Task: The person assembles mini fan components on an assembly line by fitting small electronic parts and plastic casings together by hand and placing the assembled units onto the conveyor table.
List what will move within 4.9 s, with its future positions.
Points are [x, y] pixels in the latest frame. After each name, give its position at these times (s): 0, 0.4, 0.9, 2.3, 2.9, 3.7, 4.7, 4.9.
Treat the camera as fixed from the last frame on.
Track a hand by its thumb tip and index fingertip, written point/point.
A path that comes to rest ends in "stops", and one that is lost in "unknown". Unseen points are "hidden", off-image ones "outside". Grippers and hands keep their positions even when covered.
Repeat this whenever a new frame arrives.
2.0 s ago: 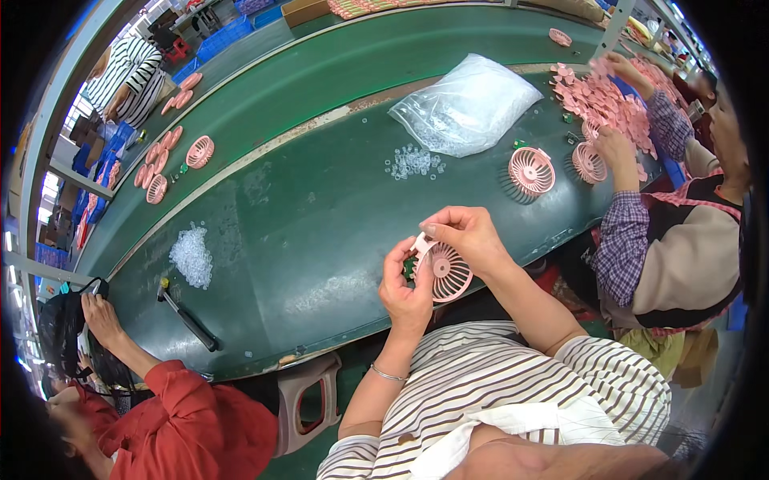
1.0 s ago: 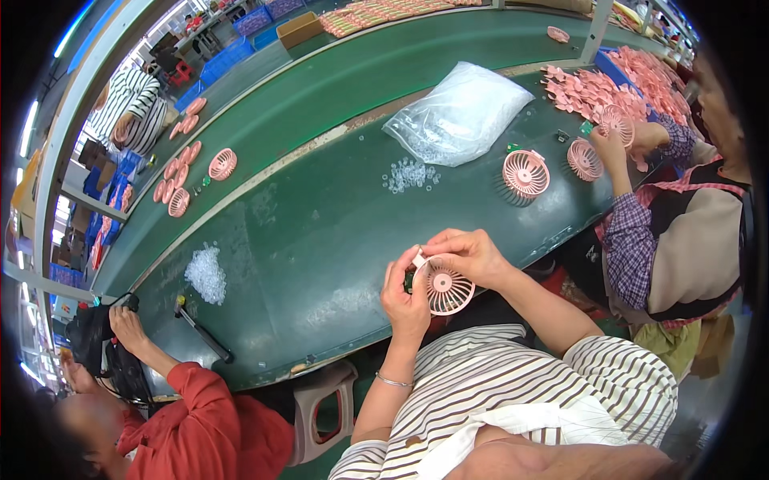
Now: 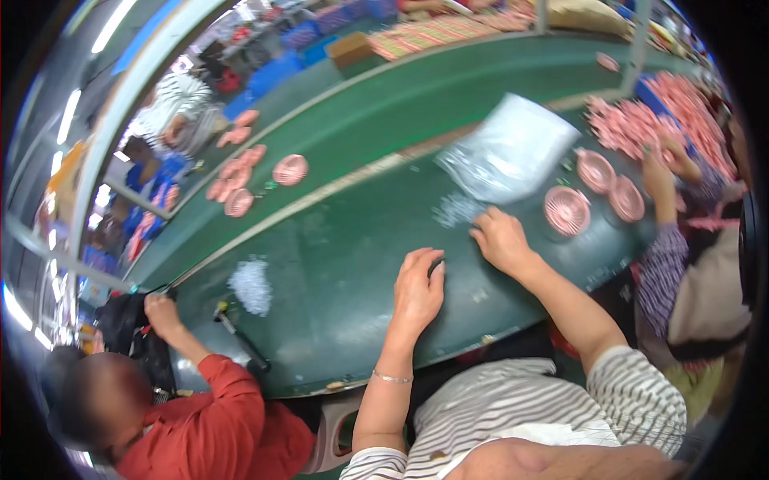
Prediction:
pink fan grille with circuit board: [290, 170] [300, 163] [364, 187] [482, 303] [477, 305] [464, 304] [565, 215] [565, 215]
pink fan grille with circuit board: [238, 203] [238, 203] [238, 203] [238, 203] [238, 203] [238, 203] [309, 166] [335, 211]
left hand: [433, 264]/[433, 251] [304, 191]/[291, 177] [347, 221]/[340, 218] [466, 285]/[455, 267] [462, 287]/[446, 276] [450, 284]/[440, 268] [323, 172]/[316, 172] [363, 206]/[356, 207]
right hand: [479, 231]/[483, 226] [480, 232]/[480, 226] [477, 233]/[480, 229] [469, 260]/[465, 259] [466, 262]/[463, 263] [465, 283]/[454, 271] [492, 227]/[491, 221] [491, 226]/[493, 222]

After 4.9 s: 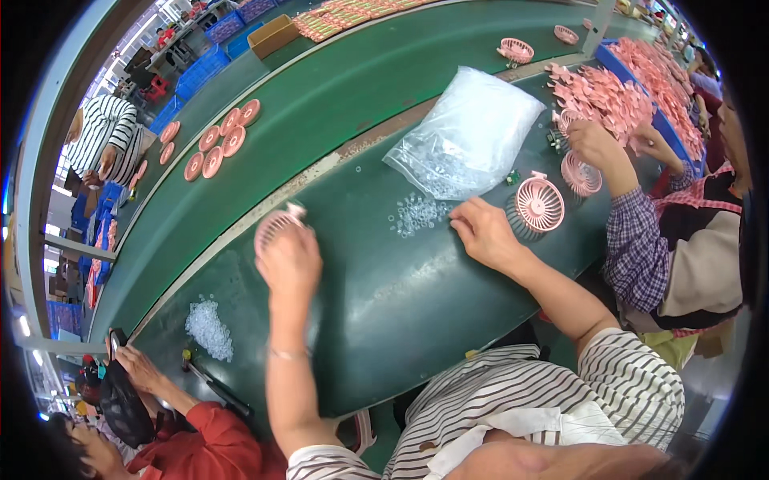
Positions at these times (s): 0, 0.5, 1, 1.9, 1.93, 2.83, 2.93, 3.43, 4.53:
pink fan grille with circuit board: [279, 234] [418, 339] [447, 352] [465, 376] [464, 376] [466, 372] [465, 369] [461, 367] [456, 378]
left hand: [310, 220]/[303, 221] [378, 297]/[369, 272] [405, 299]/[390, 285] [425, 303]/[414, 286] [424, 304]/[414, 286] [438, 305]/[423, 297] [438, 304]/[423, 296] [434, 299]/[421, 288] [434, 305]/[414, 296]
right hand: [459, 222]/[461, 217] [438, 215]/[443, 212] [441, 212]/[446, 208] [475, 199]/[478, 195] [476, 199]/[480, 196] [437, 280]/[435, 276] [438, 275]/[436, 271] [442, 243]/[445, 242] [438, 295]/[432, 291]

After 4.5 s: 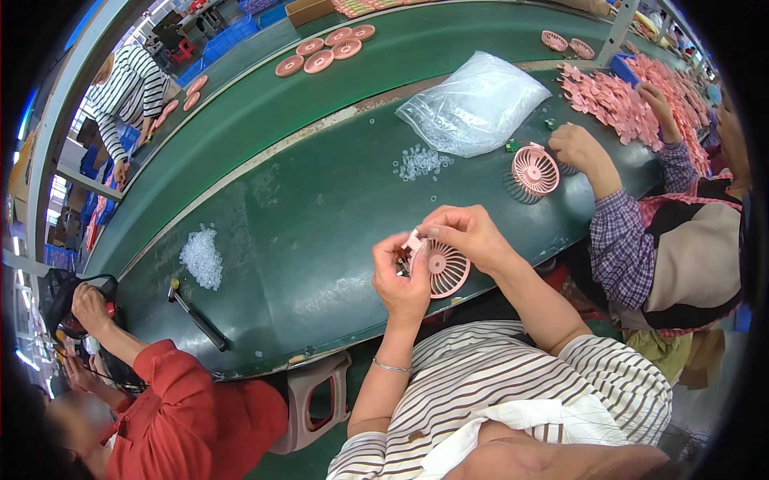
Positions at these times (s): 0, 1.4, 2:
pink fan grille with circuit board: [440, 266] [477, 238] [708, 215]
left hand: [424, 246]/[405, 233] [455, 222]/[426, 186] [420, 251]/[412, 230]
right hand: [429, 234]/[423, 232] [468, 207]/[461, 189] [732, 340]/[731, 334]

